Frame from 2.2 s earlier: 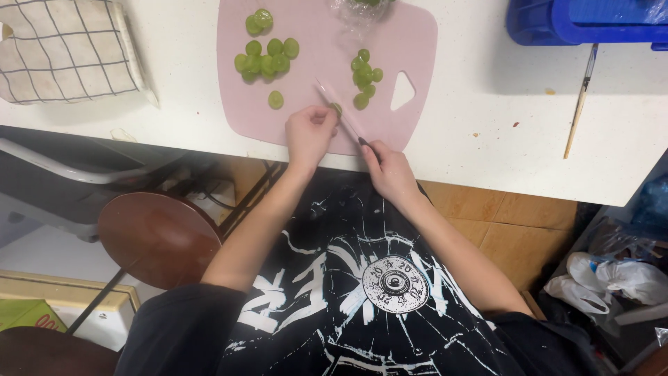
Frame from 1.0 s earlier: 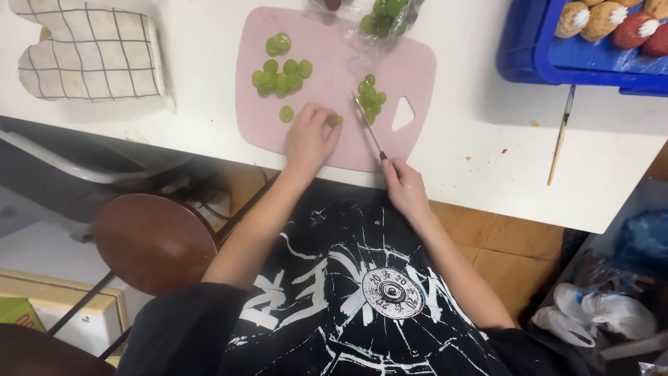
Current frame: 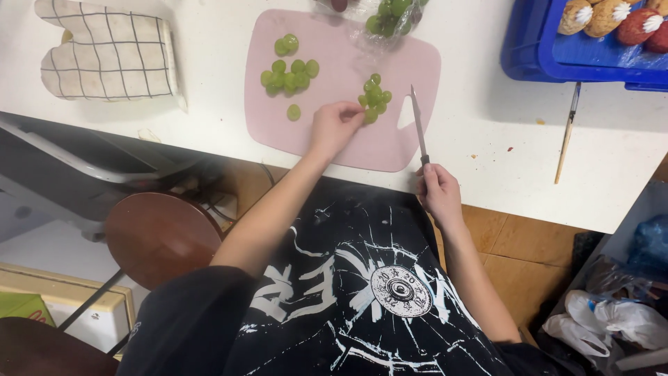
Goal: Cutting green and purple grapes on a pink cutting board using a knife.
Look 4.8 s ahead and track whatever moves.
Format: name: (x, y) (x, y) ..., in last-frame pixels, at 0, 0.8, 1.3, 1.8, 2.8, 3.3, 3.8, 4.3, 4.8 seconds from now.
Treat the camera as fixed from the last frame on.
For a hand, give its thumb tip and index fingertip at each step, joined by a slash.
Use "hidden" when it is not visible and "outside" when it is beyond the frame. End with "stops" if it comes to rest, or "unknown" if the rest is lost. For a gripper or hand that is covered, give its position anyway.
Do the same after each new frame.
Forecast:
black-handled knife: (422, 141) (425, 143) (421, 144) (426, 142) (448, 169) (449, 136) (496, 18) (501, 8) (501, 59)
green grape: hidden hidden hidden hidden hidden hidden hidden (435, 34) (415, 82)
bunch of green grapes in plastic: (395, 16) (395, 16) (395, 16) (395, 16) (416, 5) (449, 13) (449, 10) (452, 2) (433, 34)
left hand: (362, 116)/(361, 110) (370, 126)/(368, 112) outside (461, 371)/(516, 333) (412, 21)/(402, 7) (448, 20)/(431, 21) (442, 46)/(427, 42) (436, 44)/(426, 38) (413, 93)/(419, 69)
right hand: (428, 166)/(417, 177) (431, 169)/(419, 179) (427, 170)/(416, 180) (432, 167)/(421, 177) (444, 194)/(431, 199) (446, 157)/(426, 163) (458, 41)/(446, 59) (453, 38)/(453, 55) (467, 85)/(454, 98)

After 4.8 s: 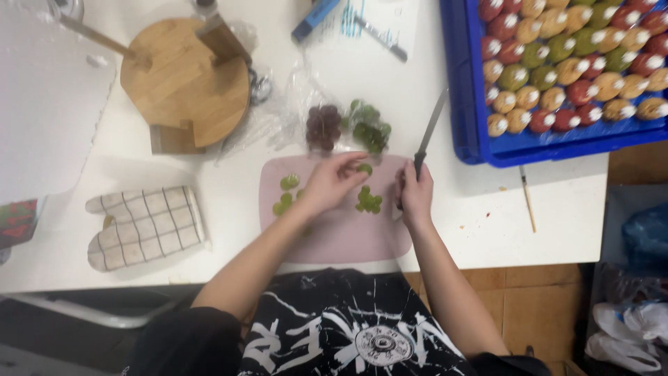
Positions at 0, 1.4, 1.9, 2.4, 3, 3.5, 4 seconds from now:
black-handled knife: (427, 140) (362, 237) (357, 230) (356, 234) (363, 243) (378, 221) (359, 241)
green grape: (364, 169) (346, 210) stops
left hand: (365, 178)/(366, 160) (345, 218)/(343, 206) (344, 216)/(342, 206) stops
right hand: (408, 162)/(402, 173) (371, 257)/(367, 266) (367, 251)/(366, 261) (366, 252)/(365, 260) (371, 261)/(371, 267) (383, 242)/(380, 252) (369, 261)/(366, 269)

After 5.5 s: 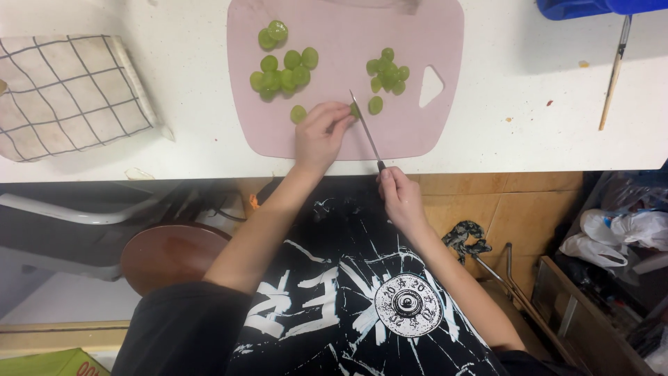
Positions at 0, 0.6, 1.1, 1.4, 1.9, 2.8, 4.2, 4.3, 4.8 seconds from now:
black-handled knife: (373, 144) (367, 137) (359, 128) (378, 157) (394, 158) (422, 152) (426, 139) (430, 138) (435, 132)
green grape slice: (376, 104) (376, 104) (376, 104) (376, 104) (376, 104) (373, 116) (416, 65) stops
left hand: (349, 117)/(348, 110) (348, 116)/(347, 110) (348, 116)/(346, 111) (345, 110)/(344, 106) (358, 120)/(361, 103) (372, 123)/(375, 113) outside outside outside
right hand: (385, 172)/(380, 183) (379, 164)/(376, 172) (374, 158)/(374, 163) (392, 184)/(392, 188) (402, 186)/(408, 182) (423, 183)/(424, 182) (426, 170)/(425, 168) (429, 168)/(428, 167) (431, 162)/(429, 162)

